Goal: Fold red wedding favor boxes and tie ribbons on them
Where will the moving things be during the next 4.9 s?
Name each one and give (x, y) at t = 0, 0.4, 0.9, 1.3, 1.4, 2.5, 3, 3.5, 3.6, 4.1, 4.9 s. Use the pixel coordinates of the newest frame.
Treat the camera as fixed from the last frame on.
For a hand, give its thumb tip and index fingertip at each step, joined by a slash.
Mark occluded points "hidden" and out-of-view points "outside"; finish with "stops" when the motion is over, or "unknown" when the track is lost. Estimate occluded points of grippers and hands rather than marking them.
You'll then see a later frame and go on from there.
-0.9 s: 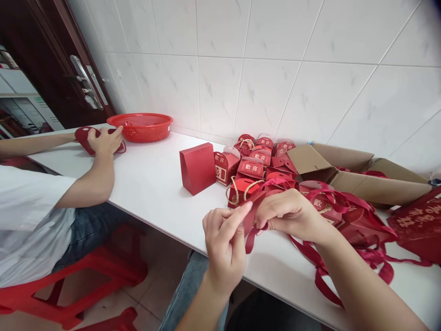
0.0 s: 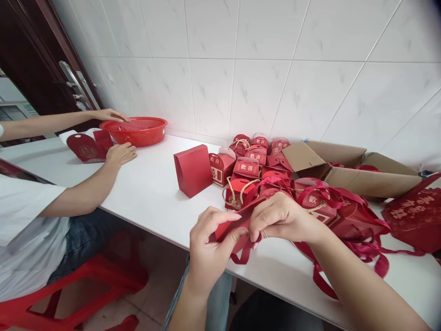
plain red folded favor box: (238, 228) (236, 228) (238, 232) (241, 229) (241, 228) (242, 250) (238, 246) (253, 311) (255, 312) (237, 243) (228, 260)
dark red strap handle: (243, 252) (241, 235) (234, 225) (238, 225) (238, 225) (217, 247) (195, 255) (197, 290) (195, 307) (229, 284) (230, 264)
left hand: (243, 225)/(240, 219) (235, 220)/(235, 212) (237, 228)/(238, 222) (249, 231)/(237, 224) (247, 228)/(237, 224) (189, 248)/(183, 257) unknown
right hand: (254, 240)/(254, 246) (247, 227)/(254, 225) (254, 214)/(254, 222) (245, 221)/(253, 218) (245, 221)/(255, 220) (246, 245)/(262, 240) (246, 234)/(257, 234) (250, 304)/(273, 294) (254, 310)/(278, 299) (262, 253)/(266, 273) (244, 256)/(258, 258)

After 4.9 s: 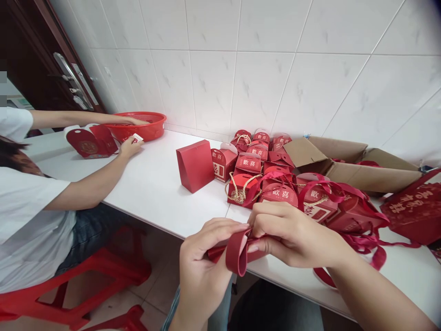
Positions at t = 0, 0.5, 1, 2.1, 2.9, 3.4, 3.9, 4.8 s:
plain red folded favor box: (234, 250) (236, 250) (238, 221) (232, 219) (233, 220) (385, 253) (427, 241) outside
dark red strap handle: (237, 254) (239, 253) (230, 242) (236, 234) (235, 220) outside outside outside
left hand: (245, 240)/(251, 233) (244, 244)/(254, 238) (236, 233)/(246, 227) (233, 223)/(246, 219) (235, 220)/(227, 207) (241, 221)/(219, 190) (249, 210)/(226, 184) (253, 207)/(227, 183)
right hand: (250, 246)/(264, 247) (251, 241)/(261, 244) (247, 224)/(245, 218) (246, 218)/(243, 218) (247, 210)/(245, 213) (430, 246)/outside unknown

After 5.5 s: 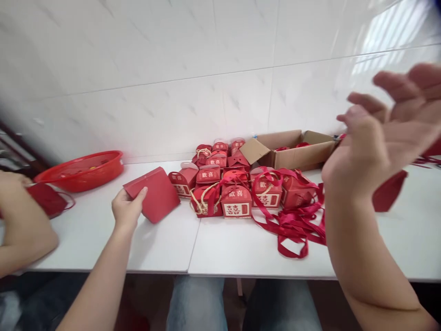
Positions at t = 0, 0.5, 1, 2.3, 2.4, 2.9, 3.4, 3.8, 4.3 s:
plain red folded favor box: (154, 194) (207, 227) (223, 224) (221, 232) (221, 232) (222, 230) stops
open cardboard box: (291, 152) (291, 152) (291, 152) (291, 152) (291, 152) (291, 150) (291, 143) stops
left hand: (147, 188)/(138, 186) (198, 213)/(195, 206) (214, 213)/(193, 201) (211, 215)/(206, 220) stops
right hand: (343, 123)/(390, 75) (219, 208)/(212, 197) (230, 206)/(223, 206) (247, 172)/(238, 171) (273, 152)/(265, 147) (293, 160)/(291, 153) (290, 164)/(288, 162) (292, 156)/(290, 152) (286, 157)/(287, 155)

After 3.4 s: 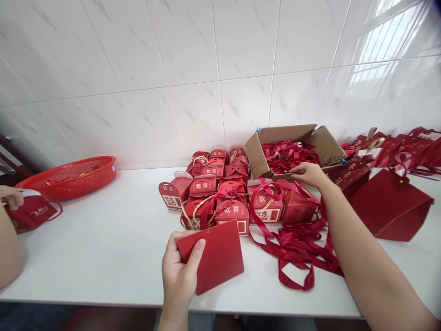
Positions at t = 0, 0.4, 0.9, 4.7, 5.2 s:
dark red strap handle: hidden hidden hidden (316, 144) (286, 177)
open cardboard box: (293, 153) (292, 152) (291, 153) (288, 166) (288, 166)
right hand: (292, 175)/(289, 173) (294, 166)/(291, 162) (287, 167)/(288, 165) (324, 146)/(324, 144) unknown

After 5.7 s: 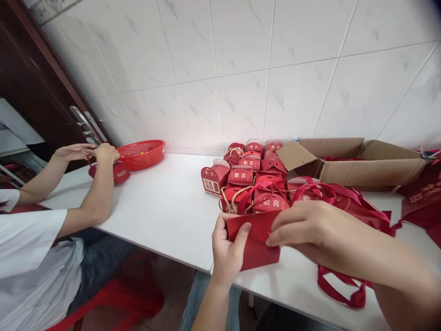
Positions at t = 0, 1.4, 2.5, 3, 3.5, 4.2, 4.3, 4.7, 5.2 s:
plain red folded favor box: (255, 241) (252, 241) (234, 277) (235, 280) (237, 281) (241, 276) (242, 273) (242, 271) (245, 307)
dark red strap handle: (265, 234) (250, 227) (219, 268) (231, 278) (232, 283) (234, 291) (236, 290) (234, 284) (234, 284)
left hand: (247, 222)/(238, 226) (256, 239)/(244, 229) (211, 250)/(207, 246) (235, 267)/(238, 260) (247, 271)/(245, 262) (237, 281)/(249, 277) (237, 280)/(250, 272) (232, 275)/(250, 272) (241, 273)/(248, 268)
right hand: (279, 237)/(271, 255) (258, 225)/(261, 227) (260, 288)/(255, 293) (264, 282)/(254, 287) (262, 277)/(256, 285) (265, 281)/(258, 287) (267, 279)/(261, 284) (262, 276)/(255, 280) (267, 276)/(254, 283)

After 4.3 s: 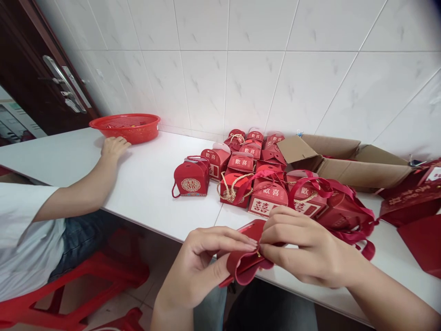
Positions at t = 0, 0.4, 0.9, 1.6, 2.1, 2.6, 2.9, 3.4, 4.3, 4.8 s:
plain red folded favor box: (248, 251) (247, 250) (250, 282) (251, 246) (246, 229) (248, 243) (247, 240) (249, 236) outside outside
dark red strap handle: (241, 267) (239, 261) (239, 261) (248, 253) (246, 240) (240, 236) (239, 226) (238, 213) outside outside
left hand: (242, 257)/(258, 251) (237, 252)/(256, 251) (248, 252)/(253, 247) (251, 278)/(258, 240) (246, 233)/(254, 233) (245, 229)/(242, 227) (245, 224)/(226, 216) (246, 213)/(227, 199) (278, 235)/(275, 221) (272, 226)/(267, 215)
right hand: (276, 258)/(264, 263) (269, 255)/(259, 259) (273, 256)/(259, 261) (279, 243)/(267, 247) (265, 231)/(257, 228) (269, 227)/(249, 226) (265, 219)/(249, 220) (260, 210)/(249, 213) outside outside

